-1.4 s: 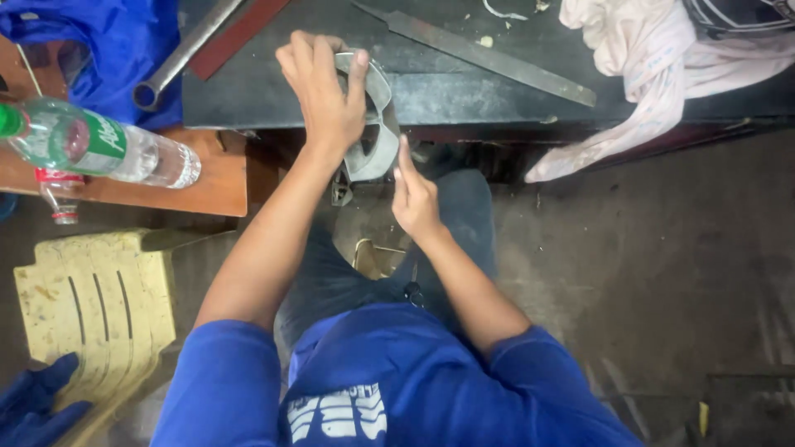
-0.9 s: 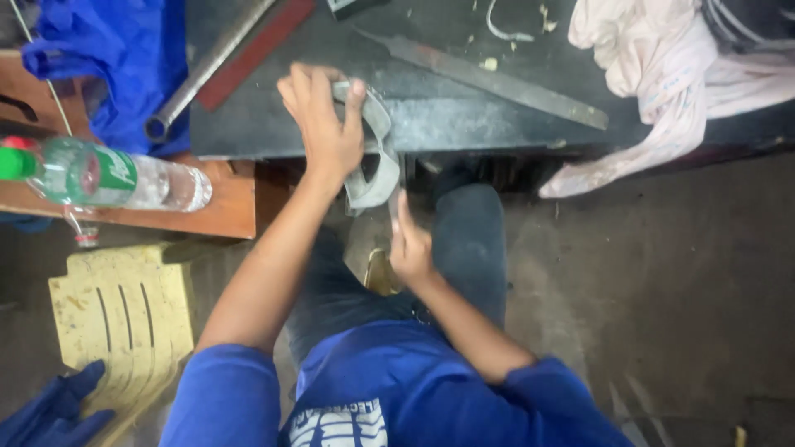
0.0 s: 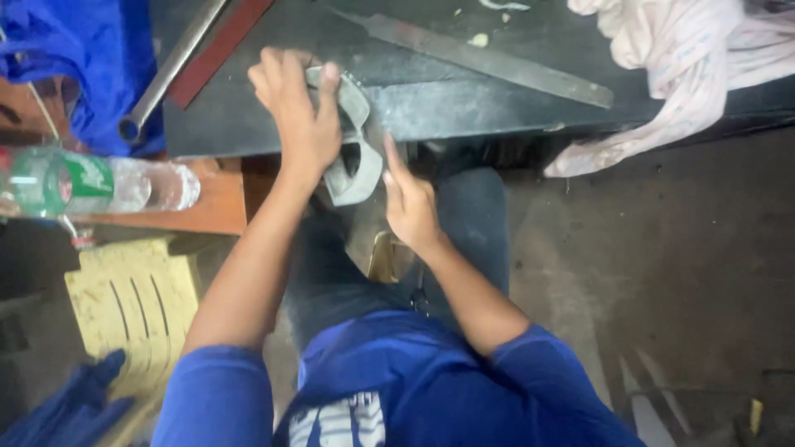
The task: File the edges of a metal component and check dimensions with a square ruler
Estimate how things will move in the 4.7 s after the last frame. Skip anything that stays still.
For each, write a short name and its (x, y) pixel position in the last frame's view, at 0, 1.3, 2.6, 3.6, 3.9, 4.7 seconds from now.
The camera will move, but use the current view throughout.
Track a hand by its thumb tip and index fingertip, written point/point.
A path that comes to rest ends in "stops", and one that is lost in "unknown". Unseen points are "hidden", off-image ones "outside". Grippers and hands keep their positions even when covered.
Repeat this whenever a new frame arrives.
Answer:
gray cast metal component: (355, 137) (347, 113) (351, 101) (349, 97) stops
narrow metal hand file: (380, 149) (385, 196) (395, 187) (385, 191) (384, 211) (380, 242)
left hand: (329, 68)/(317, 70) (281, 68)/(279, 71) (281, 62)/(273, 65) (271, 66)/(277, 71) (274, 66)/(272, 68) (273, 62)/(279, 63)
right hand: (389, 176)/(390, 142) (389, 211)/(391, 173) (401, 202)/(399, 164) (388, 200)/(390, 161) (389, 221)/(385, 182) (381, 232)/(374, 204)

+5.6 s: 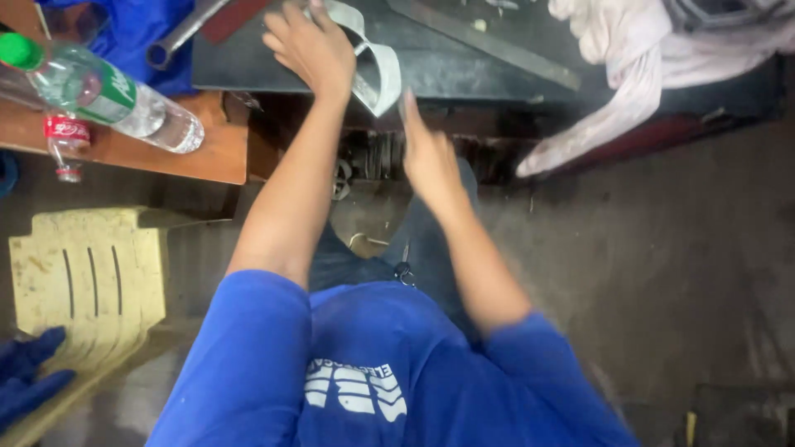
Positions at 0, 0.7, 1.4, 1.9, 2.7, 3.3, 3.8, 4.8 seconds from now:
gray cast metal component: (368, 50) (340, 71) (335, 55) (339, 47) (343, 47) (342, 46) (349, 60) (340, 50)
narrow metal hand file: (405, 118) (471, 149) (393, 135) (380, 86) (391, 117) (382, 76) (389, 88) (451, 149)
left hand: (313, 4)/(304, 11) (273, 17)/(256, 7) outside/(289, 6) outside outside outside (301, 1)/outside outside
right hand: (419, 138)/(409, 89) (470, 153)/(482, 122) (402, 162)/(399, 127) (394, 107)/(386, 65) (399, 144)/(399, 109) (394, 118)/(390, 78) (399, 108)/(395, 69) (443, 164)/(456, 132)

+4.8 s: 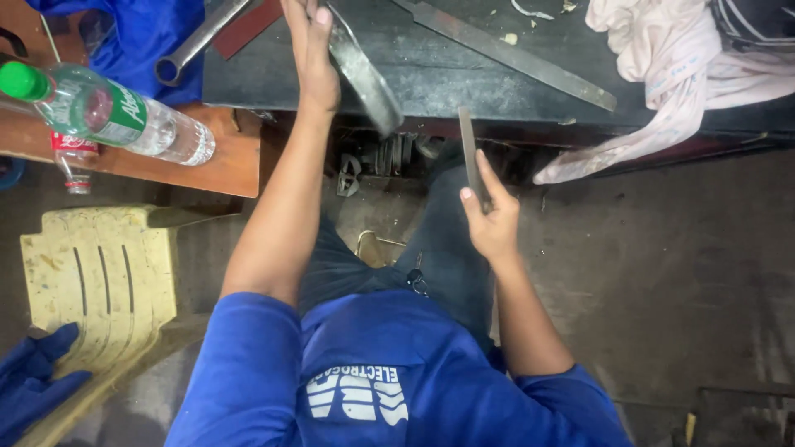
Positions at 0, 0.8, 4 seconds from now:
gray cast metal component: (360, 70) (352, 84) (371, 69)
narrow metal hand file: (475, 174) (405, 154) (426, 174)
left hand: (322, 10)/outside (305, 25)/(310, 41) outside
right hand: (466, 190)/(480, 156) (428, 181)/(407, 148) (435, 198)/(427, 169)

